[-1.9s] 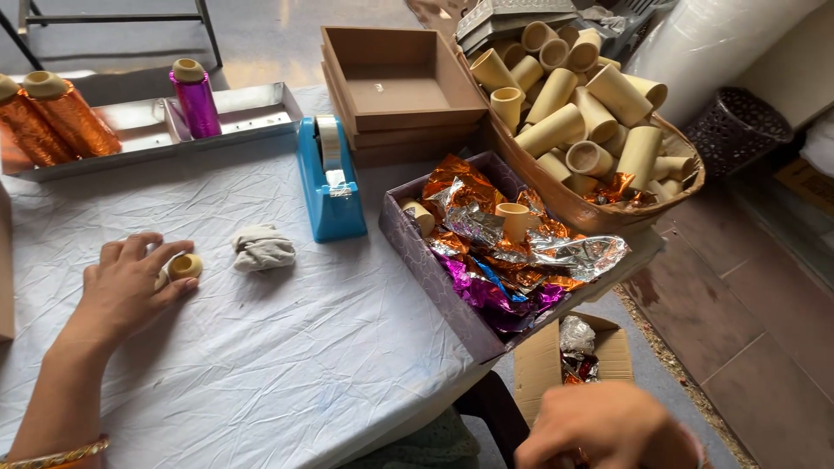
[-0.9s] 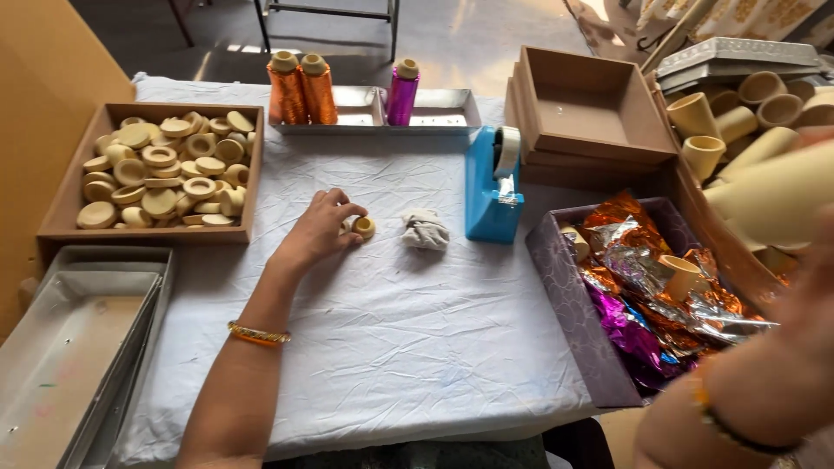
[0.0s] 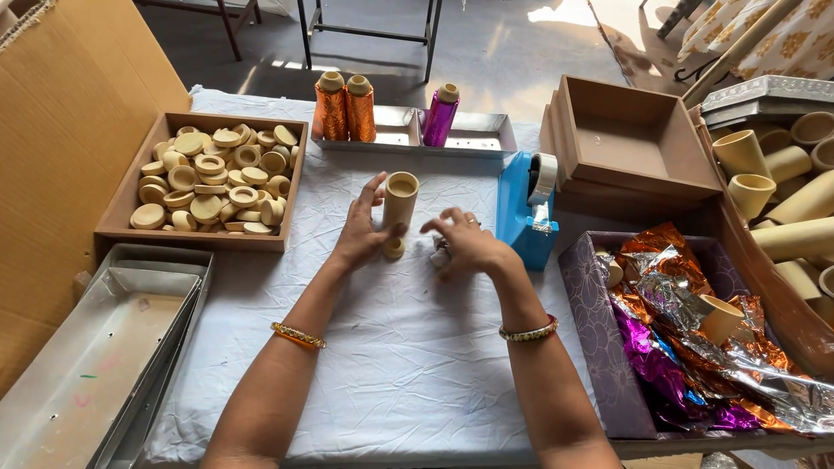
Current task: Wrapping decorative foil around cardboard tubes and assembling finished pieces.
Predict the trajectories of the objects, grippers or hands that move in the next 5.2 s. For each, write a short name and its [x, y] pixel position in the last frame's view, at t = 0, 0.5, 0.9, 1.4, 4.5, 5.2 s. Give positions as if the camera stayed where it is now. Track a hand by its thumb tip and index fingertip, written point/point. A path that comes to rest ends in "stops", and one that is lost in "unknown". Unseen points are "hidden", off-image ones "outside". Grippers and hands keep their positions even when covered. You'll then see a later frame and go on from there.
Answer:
plain cardboard tube: [399, 205] [407, 224] hidden hidden [386, 177] [412, 167]
white wiping cloth: [443, 251] [409, 188] [378, 208] [396, 202] [393, 196] [396, 177]
left hand: [411, 233]/[387, 177] [405, 200]/[404, 181] [350, 179]/[372, 173] [375, 186]/[376, 166] [386, 181]/[368, 147] [386, 172]/[391, 149]
right hand: [437, 276]/[420, 223] [404, 201]/[406, 169] [383, 219]/[372, 186] [387, 218]/[404, 168] outside [391, 189]/[417, 144]

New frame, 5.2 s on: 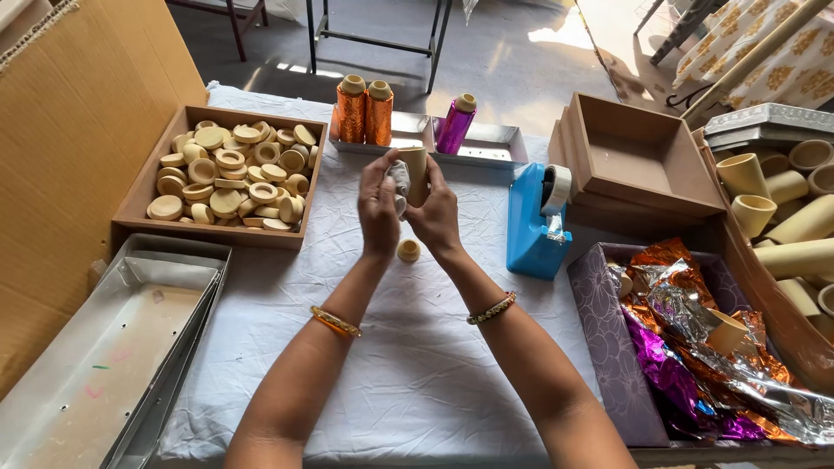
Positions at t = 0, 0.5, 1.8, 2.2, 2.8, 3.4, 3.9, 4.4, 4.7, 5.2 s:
plain cardboard tube: [413, 176] [400, 193] [451, 202] [431, 202] [430, 201] [430, 196] [430, 198] stops
white wiping cloth: [397, 186] [387, 169] [416, 195] [439, 194] [423, 184] [425, 198] [411, 197] [416, 203] [396, 189] [416, 213]
left hand: [387, 180]/[393, 157] [372, 170]/[392, 152] [408, 194]/[428, 193] [426, 187]/[429, 175] [418, 205]/[426, 196] [422, 203]/[423, 200] [420, 198]/[418, 194] [417, 212]/[416, 207] [412, 208]/[416, 198] [414, 196]/[418, 197]
right hand: [391, 197]/[419, 153] [398, 202]/[410, 166] [421, 204]/[456, 168] [412, 193]/[424, 186] [419, 196]/[429, 186] [425, 191]/[433, 182] [425, 189]/[429, 183] [418, 201]/[421, 190] [418, 200]/[420, 189] [422, 194]/[428, 187]

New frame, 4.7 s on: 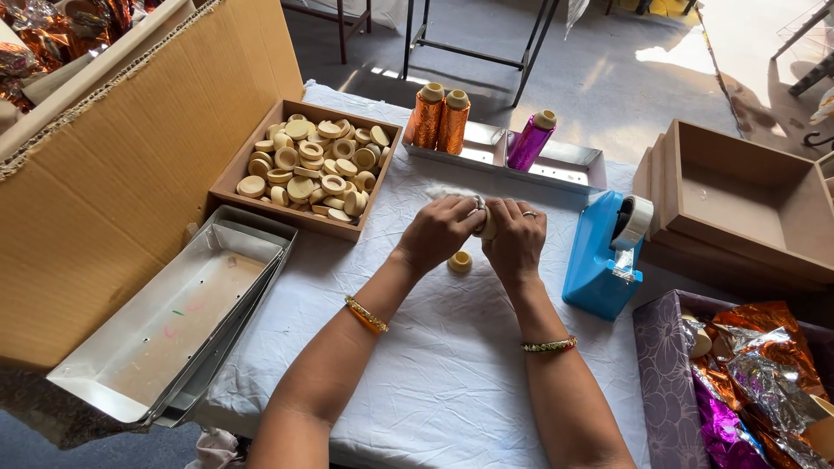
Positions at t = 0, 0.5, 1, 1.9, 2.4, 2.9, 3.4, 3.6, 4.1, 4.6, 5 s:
plain cardboard tube: [487, 223] [492, 221] [492, 224] [490, 226] [494, 214] [481, 222] [498, 200] [481, 213] [483, 217] [502, 197] [485, 205]
white wiping cloth: [463, 202] [480, 229] [459, 190] [461, 202] [454, 214] [467, 200] [487, 203] [468, 206] [470, 207] [482, 201] [441, 179]
left hand: [476, 223]/[482, 214] [481, 211]/[485, 213] [480, 224]/[488, 219] [481, 227]/[485, 221] [458, 191]/[463, 199] [461, 188]/[486, 180] [496, 219]/[499, 166] [488, 237]/[488, 187] [486, 245]/[490, 189] [488, 217]/[496, 197] [451, 195]/[443, 209]
right hand: [484, 216]/[488, 205] [489, 211]/[496, 204] [487, 211]/[494, 202] [487, 210]/[490, 203] [484, 211]/[498, 197] [466, 224]/[493, 176] [500, 201]/[499, 198] [502, 202]/[500, 196] [506, 204]/[504, 205] [512, 198]/[510, 188] [467, 217]/[507, 169]

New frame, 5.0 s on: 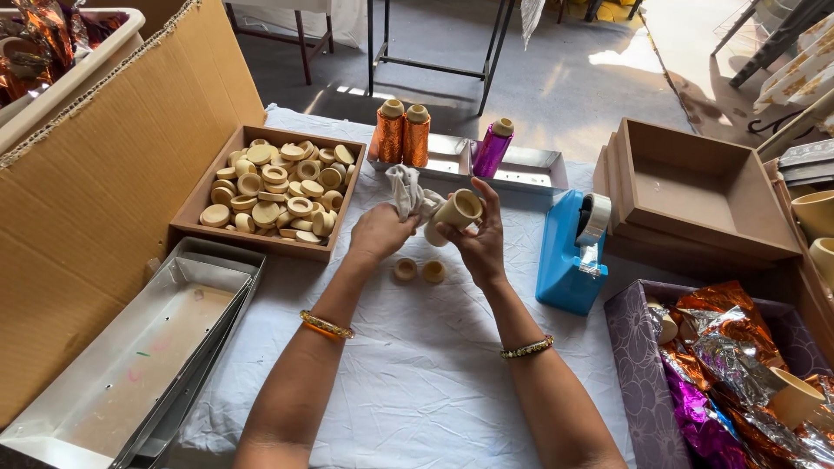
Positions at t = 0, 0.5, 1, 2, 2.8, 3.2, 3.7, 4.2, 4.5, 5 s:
plain cardboard tube: [452, 216] [457, 216] [462, 219] [460, 219] [458, 220] [470, 220] [461, 225] [467, 228] [460, 229] [446, 215]
white wiping cloth: [408, 193] [408, 191] [440, 218] [436, 233] [438, 229] [445, 246] [443, 232] [447, 255] [446, 248] [425, 213]
left hand: [419, 208]/[413, 223] [386, 165]/[394, 165] [445, 212]/[443, 203] [436, 219]/[439, 206] [439, 227]/[440, 212] [451, 224]/[456, 213] [448, 236]/[445, 222] [454, 241]/[449, 233] [444, 236]/[443, 225] [410, 201]/[420, 199]
right hand: [436, 229]/[470, 179] [440, 235]/[454, 202] [445, 224]/[457, 197] [451, 229]/[457, 199] [463, 222]/[461, 199] [468, 223]/[468, 199] [466, 225]/[464, 208] [468, 221]/[470, 210] [469, 224]/[465, 210] [431, 226]/[453, 209]

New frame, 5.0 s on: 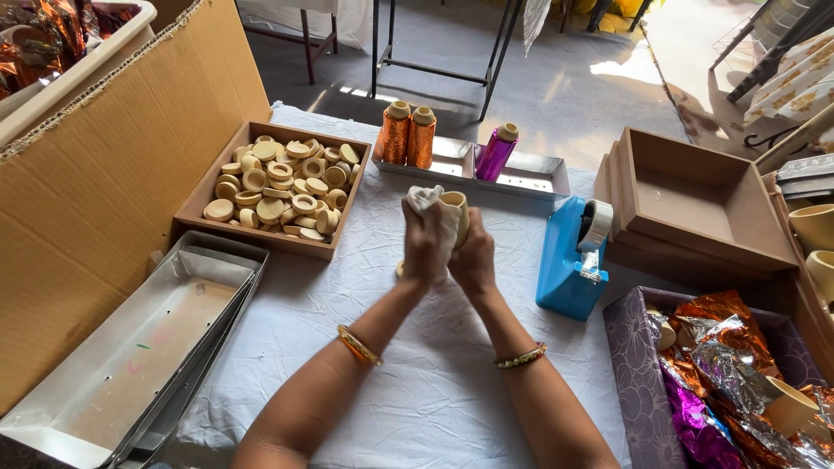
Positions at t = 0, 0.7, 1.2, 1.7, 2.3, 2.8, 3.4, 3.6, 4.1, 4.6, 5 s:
plain cardboard tube: [453, 218] [491, 202] [474, 218] [463, 218] [462, 223] [468, 212] [459, 227] [466, 214] [476, 221] [442, 231] [499, 215]
white wiping cloth: [434, 215] [472, 207] [474, 191] [451, 181] [428, 212] [463, 194] [439, 226] [435, 249] [431, 201] [466, 199] [466, 276]
left hand: [419, 203]/[429, 201] [479, 239]/[465, 198] [456, 230]/[461, 185] [448, 239]/[460, 185] [433, 204]/[438, 216] [461, 228]/[473, 183] [460, 253]/[466, 190] [467, 255]/[472, 214] [445, 199]/[442, 189] [425, 195]/[455, 198] [470, 232]/[483, 250]
right hand: [438, 228]/[461, 212] [496, 206]/[473, 193] [475, 207]/[475, 186] [467, 215]/[467, 212] [500, 210]/[491, 210] [480, 208]/[474, 209] [491, 209]/[484, 208] [479, 215]/[484, 195] [471, 210]/[491, 185] [431, 236]/[459, 194] [473, 222]/[520, 190]

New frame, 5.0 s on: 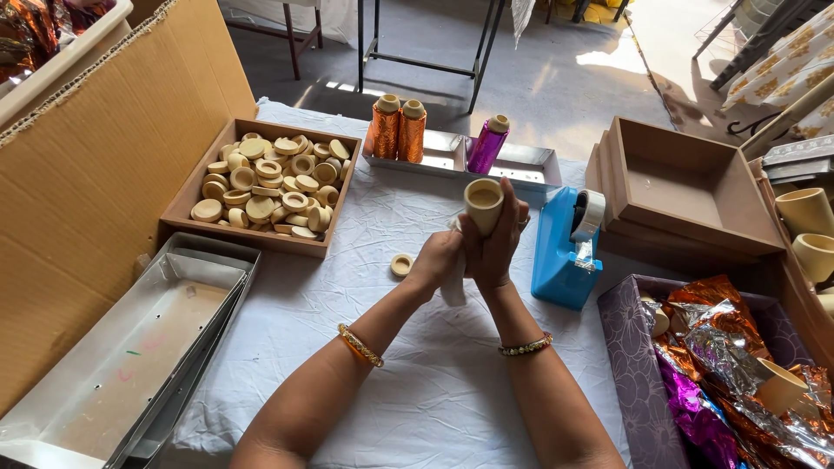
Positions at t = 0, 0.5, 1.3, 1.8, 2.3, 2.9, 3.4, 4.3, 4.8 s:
plain cardboard tube: [483, 208] [463, 214] [462, 217] [450, 225] [474, 214] [446, 218] stops
white wiping cloth: [453, 271] [449, 208] [437, 237] [439, 231] [454, 197] [427, 240] [392, 215] hidden hidden
left hand: [455, 227]/[469, 244] [445, 213]/[449, 203] [444, 217]/[453, 214] [433, 227]/[440, 224] [446, 219]/[455, 187] [450, 255]/[447, 232] [418, 217]/[372, 207] [414, 211]/[410, 213] [413, 217]/[406, 219]
right hand: [458, 216]/[503, 183] [443, 225]/[457, 194] [452, 229]/[451, 199] [451, 230]/[442, 205] [455, 207]/[466, 194] [452, 219]/[459, 207] [428, 232]/[455, 189] [438, 227]/[456, 191] [452, 200]/[479, 161]

